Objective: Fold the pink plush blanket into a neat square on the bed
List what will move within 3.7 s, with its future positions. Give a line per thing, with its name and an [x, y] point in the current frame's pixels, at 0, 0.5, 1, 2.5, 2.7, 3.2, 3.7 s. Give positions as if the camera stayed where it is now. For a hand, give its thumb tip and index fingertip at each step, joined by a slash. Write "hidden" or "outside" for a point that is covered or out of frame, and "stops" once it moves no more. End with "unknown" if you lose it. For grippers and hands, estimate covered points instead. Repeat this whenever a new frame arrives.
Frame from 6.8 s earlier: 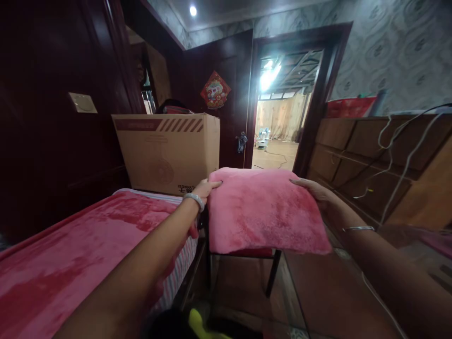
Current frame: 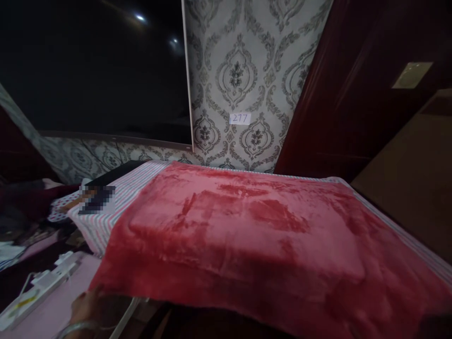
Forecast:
large red-pink plush blanket: hidden [251, 227] [242, 206] [231, 207] [230, 205] [229, 206] [242, 208]

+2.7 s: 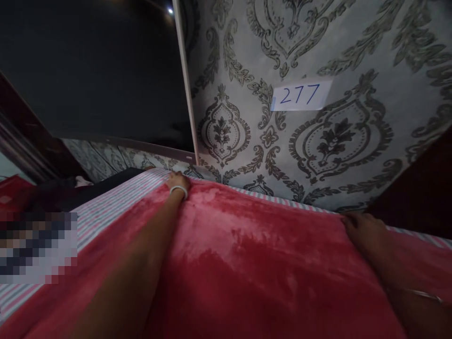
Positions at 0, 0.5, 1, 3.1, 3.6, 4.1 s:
large red-pink plush blanket: [261, 268] [258, 272] [288, 285] [286, 272] [295, 274] [309, 292]
left hand: [189, 178]/[183, 175] [179, 174]/[174, 174] unknown
right hand: [343, 218]/[338, 218] [344, 215]/[339, 214] [345, 209]/[340, 207] outside unknown

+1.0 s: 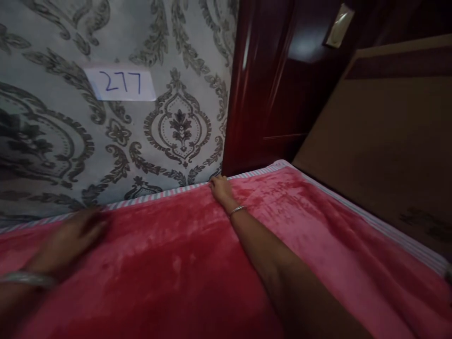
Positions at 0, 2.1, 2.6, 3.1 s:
large red-pink plush blanket: [194, 268] [195, 256] [193, 257] [207, 259]
right hand: [210, 184]/[209, 184] [313, 184]/[310, 184] [373, 224]/[373, 231] [408, 232]/[406, 233]

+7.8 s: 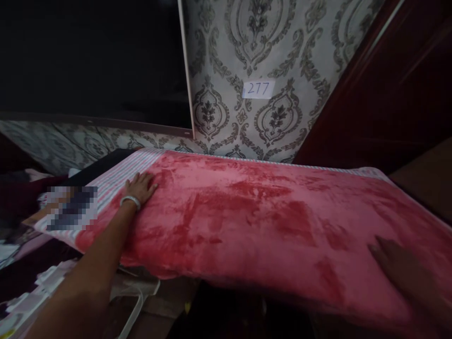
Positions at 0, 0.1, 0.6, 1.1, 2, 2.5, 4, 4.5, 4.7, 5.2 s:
left hand: [154, 185]/[151, 176] [156, 184]/[155, 177] [205, 210]/[206, 194] [230, 208]/[229, 194] [245, 198]/[240, 187] [247, 189]/[245, 184] [253, 191]/[251, 182] unknown

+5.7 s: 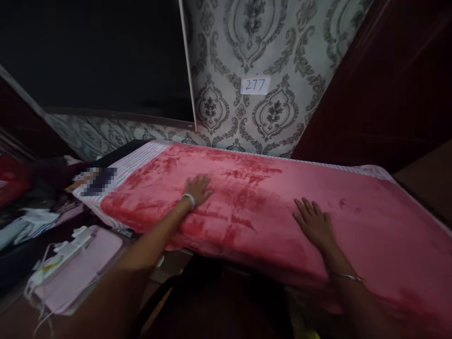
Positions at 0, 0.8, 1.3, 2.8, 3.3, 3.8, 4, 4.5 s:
left hand: [212, 190]/[210, 179] [246, 186]/[247, 177] [165, 158]/[159, 155] [182, 159]/[179, 154] [155, 201]/[154, 192] [131, 212]/[126, 200] [175, 224]/[179, 207] [170, 236]/[173, 212]
right hand: [296, 213]/[295, 201] [279, 193]/[279, 184] [279, 193]/[279, 185] unknown

